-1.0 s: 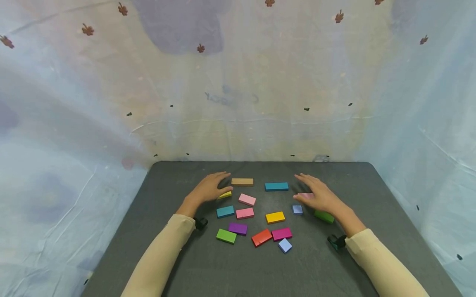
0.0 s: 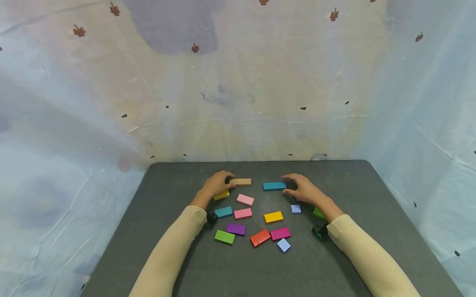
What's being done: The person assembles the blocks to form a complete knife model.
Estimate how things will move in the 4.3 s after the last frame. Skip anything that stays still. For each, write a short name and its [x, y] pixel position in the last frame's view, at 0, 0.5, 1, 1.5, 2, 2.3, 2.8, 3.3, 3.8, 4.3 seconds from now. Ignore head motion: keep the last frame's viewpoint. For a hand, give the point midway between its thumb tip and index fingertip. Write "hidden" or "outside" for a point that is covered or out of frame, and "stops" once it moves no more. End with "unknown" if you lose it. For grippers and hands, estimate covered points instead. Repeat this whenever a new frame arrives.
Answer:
long tan wooden block: [240, 181] [240, 182] [244, 184] [247, 188] stops
left hand: [232, 181] [232, 182] [235, 186] [238, 189] stops
right hand: [281, 186] [280, 187] [278, 189] [277, 190] [276, 190] [276, 190] [284, 187] [304, 191] [308, 197] [304, 197]

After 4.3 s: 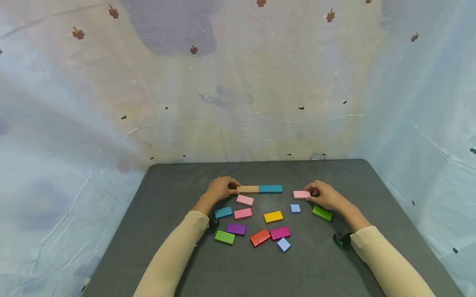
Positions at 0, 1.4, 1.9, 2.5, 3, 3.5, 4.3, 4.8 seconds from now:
light pink block: [302, 194] [290, 189] stops
right hand: [303, 196] [291, 190] [291, 190] [291, 187] [308, 201] [323, 216] [323, 218] [318, 211]

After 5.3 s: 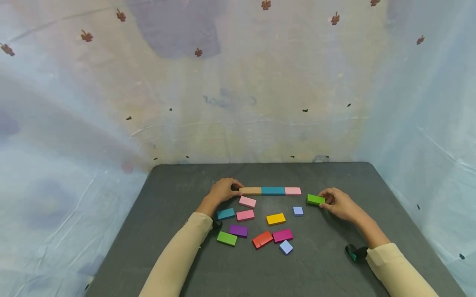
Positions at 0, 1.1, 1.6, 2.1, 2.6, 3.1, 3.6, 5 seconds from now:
green block: [315, 200] [310, 191] stops
right hand: [317, 203] [312, 193] [310, 193] [310, 193] [309, 193] [310, 190] [302, 195] [277, 220]

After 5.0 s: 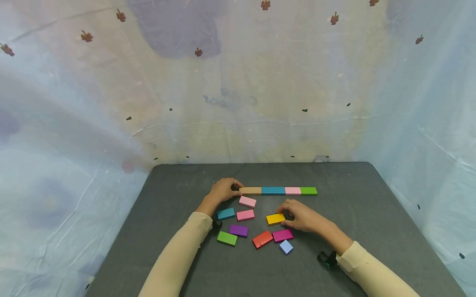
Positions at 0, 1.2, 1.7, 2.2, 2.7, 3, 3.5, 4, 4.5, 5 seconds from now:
golden yellow block: [276, 219] [295, 205] [312, 198] [324, 194] stops
right hand: [277, 220] [297, 207] [314, 200] [325, 196] [328, 193] [328, 192] [325, 192] [325, 192] [326, 191] [322, 193]

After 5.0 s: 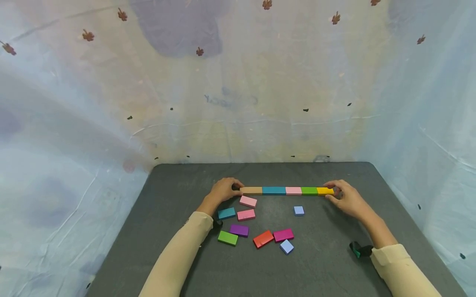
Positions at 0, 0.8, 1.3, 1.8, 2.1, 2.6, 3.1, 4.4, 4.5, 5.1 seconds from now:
magenta block: [283, 235] [283, 235] [283, 235] [283, 235] [283, 234] [291, 220] [299, 200] [297, 197] stops
right hand: [323, 193] [300, 220] [288, 234] [283, 236] [284, 236] [292, 222] [301, 203] [297, 199] stops

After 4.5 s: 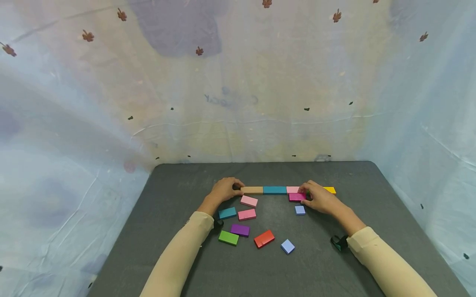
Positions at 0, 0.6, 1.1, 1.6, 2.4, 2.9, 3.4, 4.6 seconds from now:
red block: [264, 238] [264, 238] [264, 238] [264, 238] [264, 238] [264, 238] [264, 239] [298, 207]
right hand: [298, 199] [297, 199] [297, 198] [296, 199] [273, 227] [263, 240] [263, 241] [299, 209]

